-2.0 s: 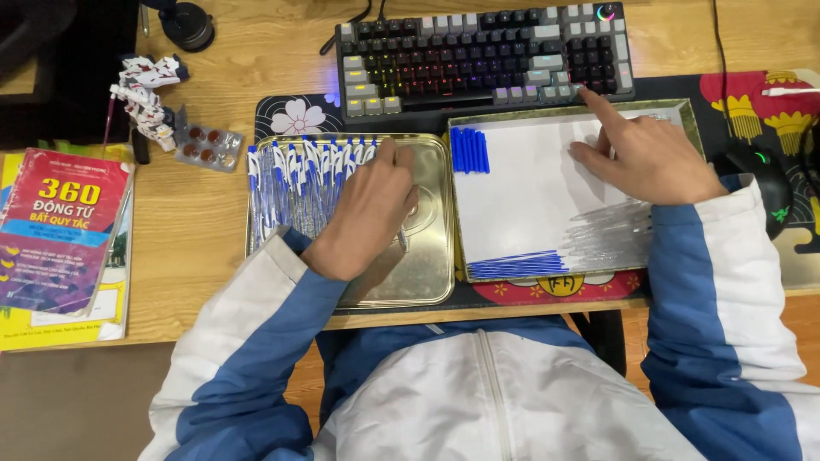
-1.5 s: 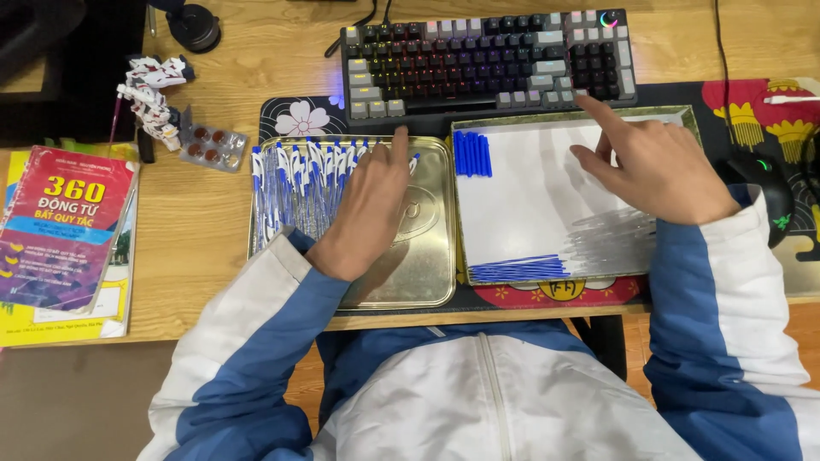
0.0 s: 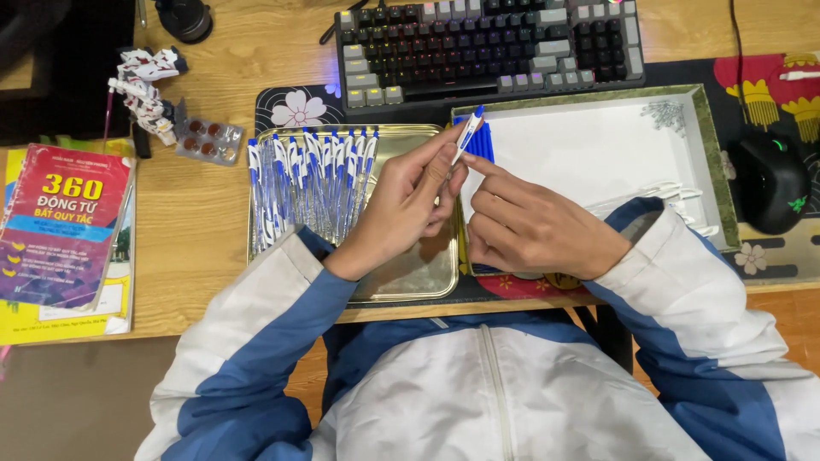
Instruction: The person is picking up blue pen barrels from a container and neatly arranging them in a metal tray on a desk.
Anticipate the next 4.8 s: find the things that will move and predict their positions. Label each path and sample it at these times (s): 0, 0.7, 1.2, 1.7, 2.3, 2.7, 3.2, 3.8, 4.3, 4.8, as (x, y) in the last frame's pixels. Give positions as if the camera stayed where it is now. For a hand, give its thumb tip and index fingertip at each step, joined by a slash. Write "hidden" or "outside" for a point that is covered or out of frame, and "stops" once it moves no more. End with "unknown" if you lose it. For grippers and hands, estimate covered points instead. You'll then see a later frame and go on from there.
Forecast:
clear pen barrel with white clip: (454, 156) (463, 159) (461, 189) (456, 186) (458, 192) (467, 198) stops
blue pen plunger: (478, 114) (496, 122) (529, 104) (558, 89) (510, 140) (498, 141) stops
left hand: (451, 157)/(465, 117) (460, 167)/(484, 121) (465, 176)/(499, 153) (454, 173)/(488, 163) (463, 177)/(492, 172) (467, 189)/(499, 184) (472, 193)/(503, 192) stops
right hand: (469, 219)/(498, 236) (492, 207)/(502, 224) (512, 148)/(521, 181) (585, 81)/(582, 96) (513, 163)/(522, 151) (509, 179)/(510, 154) (509, 193)/(502, 146) (509, 196)/(501, 148) (507, 197)/(500, 154) (503, 194)/(501, 156)

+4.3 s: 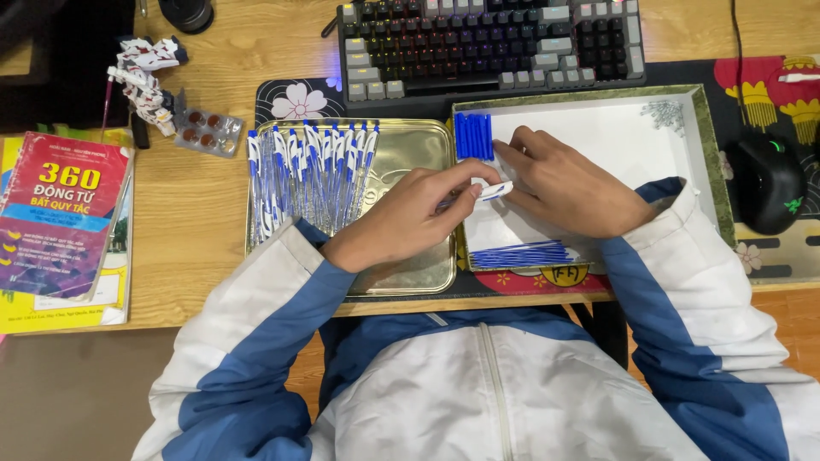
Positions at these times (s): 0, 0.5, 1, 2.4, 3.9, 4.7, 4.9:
clear pen barrel with white clip: (466, 199) (466, 198) (458, 163) (457, 166) (456, 169) (454, 171) (461, 177)
blue pen plunger: (488, 136) (495, 134) (516, 138) (516, 138) (502, 137) stops
left hand: (471, 192)/(501, 185) (471, 192)/(498, 185) (449, 171)/(481, 163) (429, 159)/(490, 152) (442, 176)/(488, 156) (457, 182)/(498, 153) (456, 175)/(482, 165)
right hand: (506, 194)/(499, 151) (502, 191)/(500, 153) (502, 192)/(494, 169) (624, 136)/(623, 144) (521, 173)/(510, 146) (517, 182)/(507, 147) (515, 175)/(507, 150)

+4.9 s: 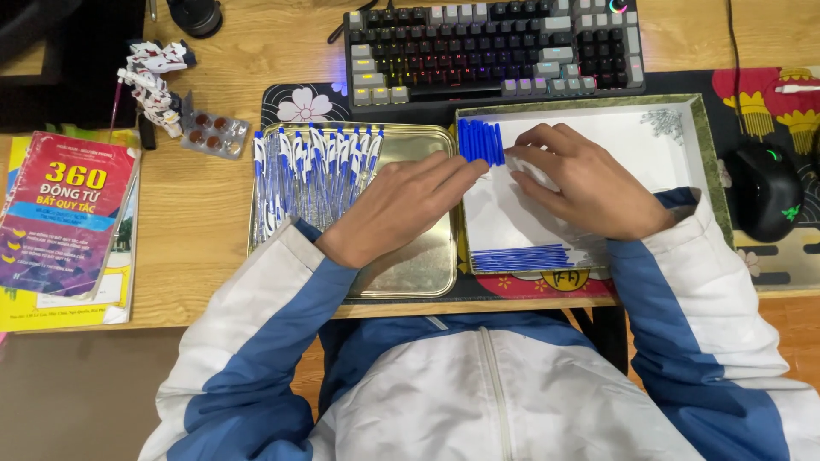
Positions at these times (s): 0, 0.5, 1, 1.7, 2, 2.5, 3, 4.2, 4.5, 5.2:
clear pen barrel with white clip: (465, 182) (482, 196) hidden hidden hidden hidden hidden (516, 208) (625, 215) (632, 223)
blue ink refill: hidden hidden hidden (491, 252) (490, 252) (520, 248) stops
left hand: (460, 180)/(486, 170) (477, 198)/(479, 201) (473, 195)/(473, 198) (467, 188)/(477, 193) (464, 185)/(475, 194) (462, 188)/(477, 195) (450, 184)/(479, 187) (498, 232)/(519, 180) (487, 209)/(513, 170) (466, 198)/(494, 182)
right hand: (517, 181)/(510, 156) (496, 208)/(493, 203) (509, 198)/(510, 194) (491, 256)/(478, 253) (491, 250)/(481, 248) (495, 245)/(499, 240) (609, 154)/(607, 156) (547, 217)/(532, 198) (682, 214)/(663, 197) (684, 237)/(672, 218)

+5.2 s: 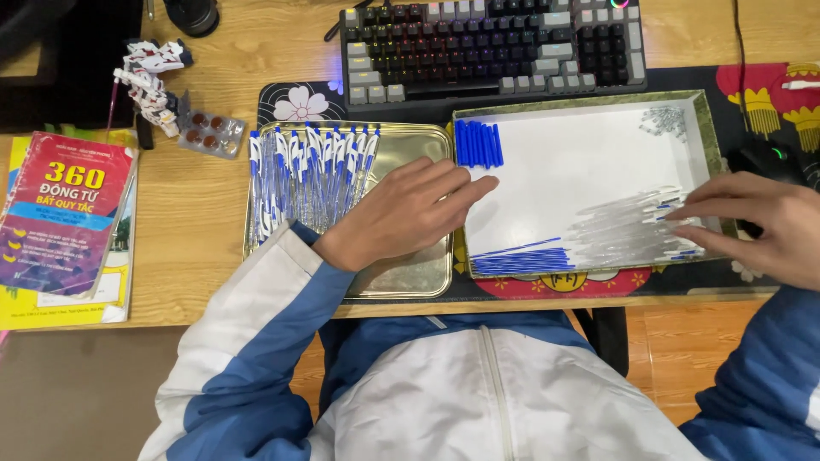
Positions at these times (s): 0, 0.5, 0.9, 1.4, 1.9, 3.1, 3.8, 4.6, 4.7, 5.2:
blue ink refill: (516, 247) (493, 255) hidden hidden hidden hidden hidden hidden hidden hidden
clear pen barrel with white clip: (365, 175) (365, 175) (365, 175) (383, 167) (399, 159) (452, 188) (450, 158) (466, 158) (472, 165) (475, 171)
blue pen plunger: (378, 131) (378, 131) (378, 131) (392, 141) (404, 150) (477, 173) (498, 123) (498, 131) (508, 141) (513, 165)
left hand: (461, 198)/(488, 182) (463, 198)/(481, 185) (432, 169)/(439, 159) (393, 159)/(368, 153) (386, 174)/(387, 162) (459, 187)/(474, 124) (452, 168)/(472, 134) (454, 182)/(471, 139) (464, 184)/(478, 147) (453, 175)/(476, 158)
right hand: (684, 237)/(672, 218) (521, 284)/(495, 253) (510, 268)/(491, 247) (486, 223)/(479, 209) (482, 228)/(478, 216) (480, 204)/(476, 183) (489, 209)/(489, 209) (473, 217)/(482, 227) (496, 195)/(498, 199) (516, 168)/(510, 160)

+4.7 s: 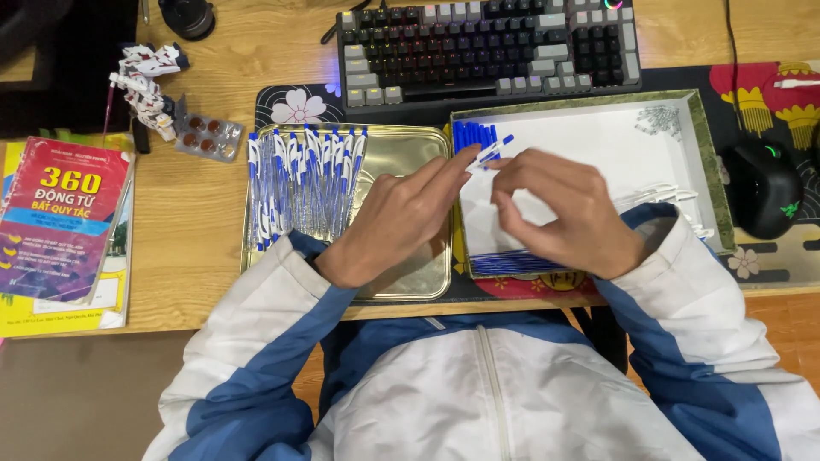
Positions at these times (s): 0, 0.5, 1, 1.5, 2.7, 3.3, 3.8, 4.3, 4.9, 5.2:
clear pen barrel with white clip: (471, 164) (475, 170) (457, 152) (456, 147) (464, 158) (467, 162) (470, 165) (473, 168) (472, 165) (469, 162)
blue pen plunger: (507, 140) (512, 163) (555, 121) (539, 120) (505, 142) stops
blue ink refill: hidden hidden (513, 131) (508, 125) (517, 141) (517, 152) (520, 156) (518, 170) (509, 168) (511, 161)
left hand: (464, 183)/(477, 146) (452, 175)/(475, 157) (439, 165)/(455, 145) (431, 166)/(454, 135) (450, 165)/(467, 154) (447, 176)/(459, 158) (454, 173)/(466, 154) (434, 176)/(466, 157) stops
right hand: (496, 193)/(498, 197) (515, 166)/(509, 159) (577, 124)/(584, 114) (549, 128)/(558, 130) (517, 171)/(514, 142) (562, 127)/(579, 79) (559, 133)/(572, 84) (561, 126)/(574, 87) (517, 176)/(504, 148) (531, 166)/(519, 154)

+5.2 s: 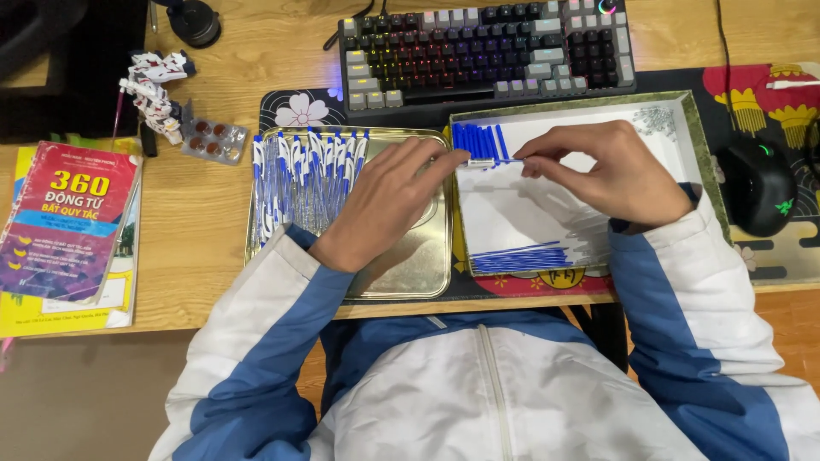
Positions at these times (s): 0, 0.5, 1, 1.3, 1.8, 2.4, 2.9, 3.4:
clear pen barrel with white clip: (468, 163) (445, 138) (452, 140) (455, 142) (460, 147) (468, 164) (482, 194) (472, 184)
blue ink refill: (509, 161) (564, 102) (501, 243) (514, 247) (514, 247) hidden hidden hidden
left hand: (434, 175)/(460, 154) (435, 153)/(448, 123) (440, 156)/(453, 127) (443, 159)/(455, 129) (446, 159)/(466, 139) (438, 171)/(468, 156) (470, 188)/(478, 191) (448, 176)/(472, 175)
right hand: (528, 167)/(516, 155) (625, 90)/(612, 89) (519, 248)/(497, 232) (512, 239)/(489, 228) (516, 187)/(508, 154) (504, 186)/(489, 161) (498, 207)/(483, 194) (623, 125)/(620, 118)

